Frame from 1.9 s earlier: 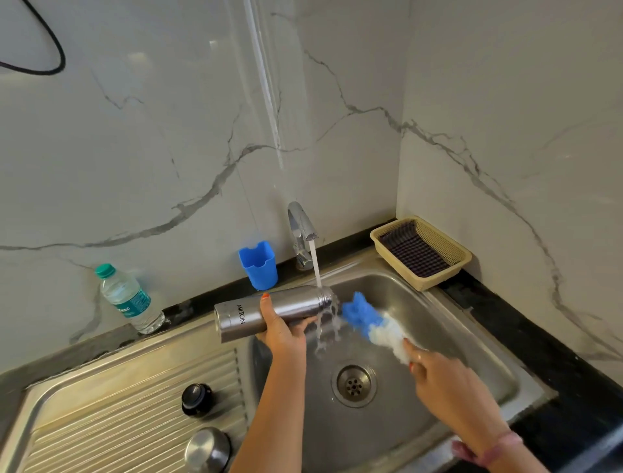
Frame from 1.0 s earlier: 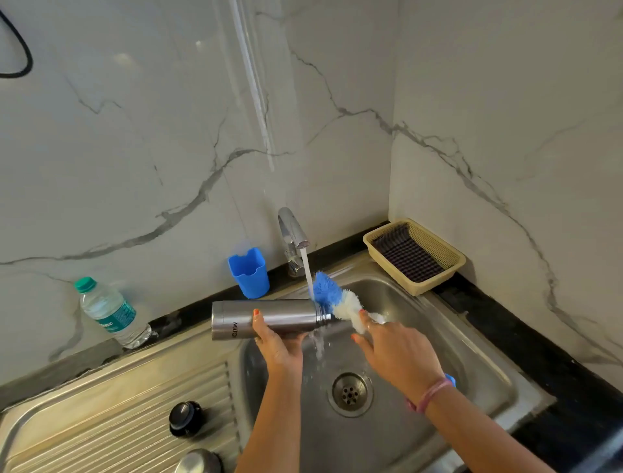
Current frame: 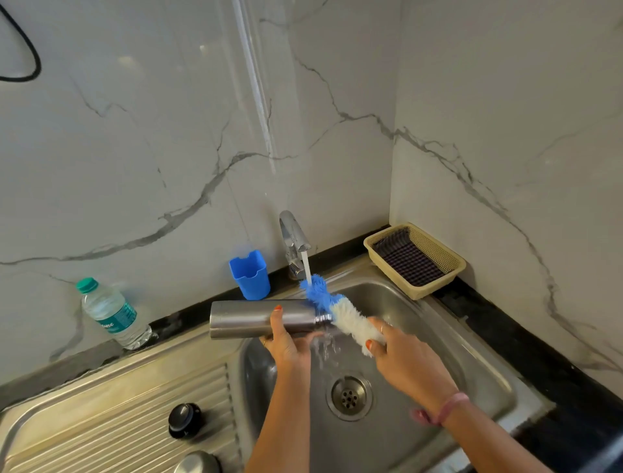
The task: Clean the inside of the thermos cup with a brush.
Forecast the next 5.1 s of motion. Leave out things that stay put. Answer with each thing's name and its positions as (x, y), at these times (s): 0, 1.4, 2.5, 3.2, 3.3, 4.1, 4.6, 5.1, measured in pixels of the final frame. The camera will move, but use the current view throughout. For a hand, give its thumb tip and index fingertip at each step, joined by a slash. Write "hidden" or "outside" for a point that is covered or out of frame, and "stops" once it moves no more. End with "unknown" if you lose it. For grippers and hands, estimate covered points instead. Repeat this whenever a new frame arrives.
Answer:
stainless steel thermos: (269, 318) (259, 317) (266, 315) (265, 309) stops
left hand: (287, 307)/(272, 319) (292, 308)/(274, 314) (295, 306)/(278, 310) (295, 308)/(279, 310) (295, 307)/(275, 309) (288, 298)/(274, 305) (297, 299)/(277, 306) (291, 306)/(272, 307)
right hand: (371, 336)/(368, 311) (362, 327)/(361, 307) (362, 333)/(364, 310) (357, 331)/(361, 311) (359, 334)/(362, 312) (364, 336)/(366, 312) (368, 339)/(367, 314) (363, 335)/(363, 314)

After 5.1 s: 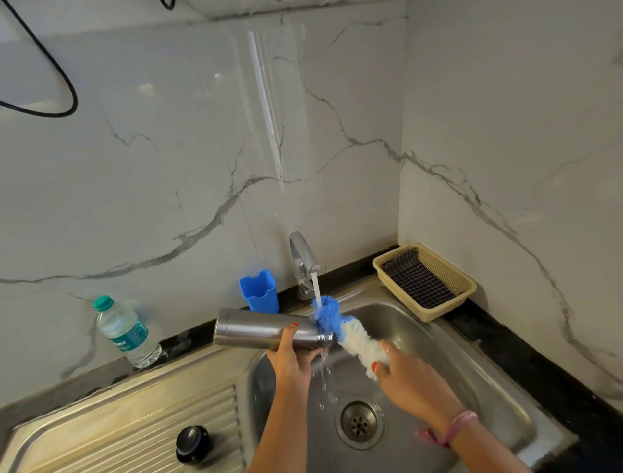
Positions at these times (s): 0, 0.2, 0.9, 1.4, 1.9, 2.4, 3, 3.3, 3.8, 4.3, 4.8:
stainless steel thermos: (272, 331) (276, 331) (271, 334) (273, 335) (291, 334) (302, 332) (326, 332) (337, 353) (330, 356) (333, 332) (331, 309)
blue and white bottle brush: (358, 342) (354, 329) (364, 327) (363, 332) (379, 336) (401, 341) (408, 344) (408, 345) (405, 349) (402, 342) (402, 336)
left hand: (301, 327)/(281, 328) (304, 324)/(288, 328) (303, 321)/(289, 327) (292, 313)/(298, 318) (304, 313)/(310, 324) (329, 320)/(315, 331) (358, 336)/(324, 336) (367, 369)/(333, 353) (357, 382)/(324, 354) (333, 369)/(299, 307) (332, 347)/(299, 286)
right hand: (374, 358)/(373, 337) (367, 343)/(367, 325) (378, 338)/(375, 329) (379, 344)/(378, 331) (396, 352)/(399, 338) (418, 354)/(424, 339) (425, 360)/(431, 346) (426, 361)/(432, 348) (426, 366)/(423, 357) (417, 361)/(417, 351) (419, 356)/(423, 346)

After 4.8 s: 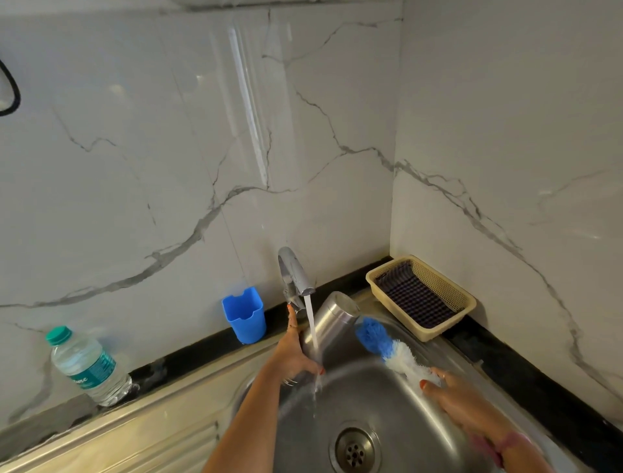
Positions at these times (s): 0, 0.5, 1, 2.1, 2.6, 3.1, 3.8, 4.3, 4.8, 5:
stainless steel thermos: (324, 331) (322, 332) (330, 349) (303, 371) (273, 387) (173, 407) outside outside outside outside
blue and white bottle brush: (402, 360) (401, 358) (399, 370) (397, 390) (370, 394) (320, 418) (285, 467) (278, 462) stops
left hand: (326, 374)/(288, 305) (331, 369)/(294, 303) (343, 389)/(316, 343) (350, 398)/(298, 370) (328, 405)/(273, 387) (237, 420)/(181, 406) outside outside outside outside
right hand: (422, 383)/(424, 370) (419, 381)/(420, 368) (420, 393)/(413, 364) (427, 407)/(408, 378) (398, 409)/(382, 381) (346, 445)/(334, 426) outside outside/(298, 463) outside/(303, 460) outside/(302, 458)

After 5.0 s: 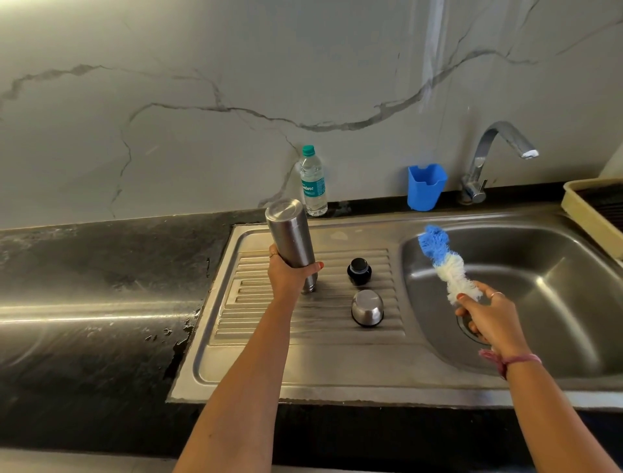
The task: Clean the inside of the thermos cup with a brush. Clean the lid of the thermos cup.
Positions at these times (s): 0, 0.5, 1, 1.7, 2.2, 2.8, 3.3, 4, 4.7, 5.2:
blue and white bottle brush: (453, 272) (447, 275) (446, 277) (447, 278) (448, 279) (482, 273) (521, 273) (563, 263) stops
black thermos lid: (359, 271) (359, 271) (359, 271) (359, 271) (359, 271) (362, 268) (375, 255) (478, 213) (472, 212) (470, 213)
left hand: (324, 266)/(286, 245) (325, 265)/(283, 243) (324, 269)/(281, 246) (322, 269)/(286, 248) (332, 280)/(308, 262) (372, 275)/(351, 251) (385, 266)/(372, 254) (483, 228)/(483, 177) (472, 226)/(479, 179) (472, 227)/(474, 181)
right hand: (461, 295)/(468, 280) (455, 298)/(464, 283) (454, 300)/(462, 285) (455, 301)/(464, 286) (457, 302)/(464, 287) (498, 299)/(501, 278) (548, 292)/(538, 271) (583, 283)/(581, 262) stops

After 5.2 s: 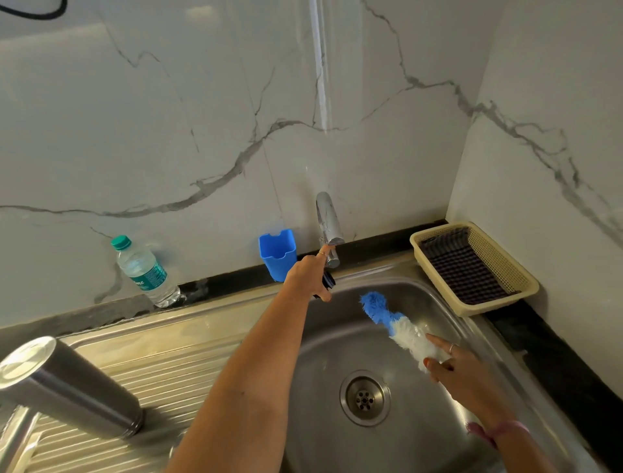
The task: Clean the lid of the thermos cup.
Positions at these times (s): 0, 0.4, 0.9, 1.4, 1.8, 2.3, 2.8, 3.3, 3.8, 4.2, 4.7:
blue and white bottle brush: (410, 335) (411, 335) (409, 335) (411, 336) (413, 338) (412, 340) (414, 340) (417, 330) (402, 324) (398, 323) (388, 321)
black thermos lid: (327, 282) (325, 284) (324, 287) (328, 283) (332, 283) (332, 282) (334, 285) (335, 314) (342, 319) (343, 323) (336, 320)
left hand: (330, 299)/(328, 245) (328, 301)/(324, 247) (328, 305)/(320, 246) (337, 302)/(321, 248) (342, 301)/(319, 245) (342, 301)/(319, 247) (344, 304)/(319, 247) (353, 327)/(336, 306) (354, 326)/(335, 312) (348, 322)/(343, 317) (343, 315)/(338, 311)
right hand: (425, 359)/(426, 332) (427, 359)/(428, 331) (426, 358)/(428, 331) (428, 361)/(429, 332) (430, 364)/(432, 337) (430, 365)/(431, 336) (431, 367)/(432, 337) (436, 354)/(435, 332) (423, 342)/(414, 321) (422, 342)/(411, 320) (415, 340)/(404, 316)

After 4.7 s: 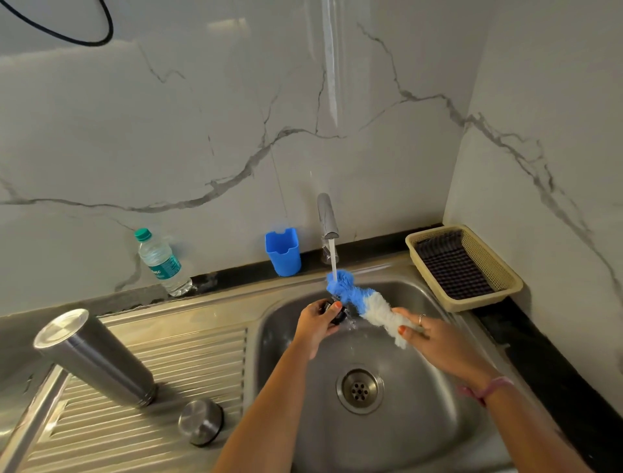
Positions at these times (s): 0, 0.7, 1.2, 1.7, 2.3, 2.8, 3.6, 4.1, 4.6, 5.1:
blue and white bottle brush: (378, 310) (377, 314) (373, 311) (373, 306) (368, 300) (372, 299) (367, 298) (362, 299) (375, 302) (375, 304)
black thermos lid: (333, 311) (323, 304) (321, 296) (323, 296) (328, 296) (330, 290) (334, 295) (337, 298) (344, 302) (340, 303)
left hand: (338, 306)/(335, 303) (330, 295)/(325, 297) (331, 291)/(324, 290) (333, 295)/(328, 292) (336, 299)/(329, 289) (331, 295)/(332, 287) (328, 289)/(338, 286) (332, 285)/(340, 283) (338, 296)/(345, 294) (334, 291)/(343, 292)
right hand: (401, 328)/(393, 307) (400, 327)/(394, 302) (391, 320)/(389, 300) (390, 314)/(387, 307) (385, 307)/(384, 291) (387, 307)/(387, 288) (383, 306)/(383, 286) (383, 313)/(382, 287) (390, 312)/(390, 291) (392, 315)/(390, 294)

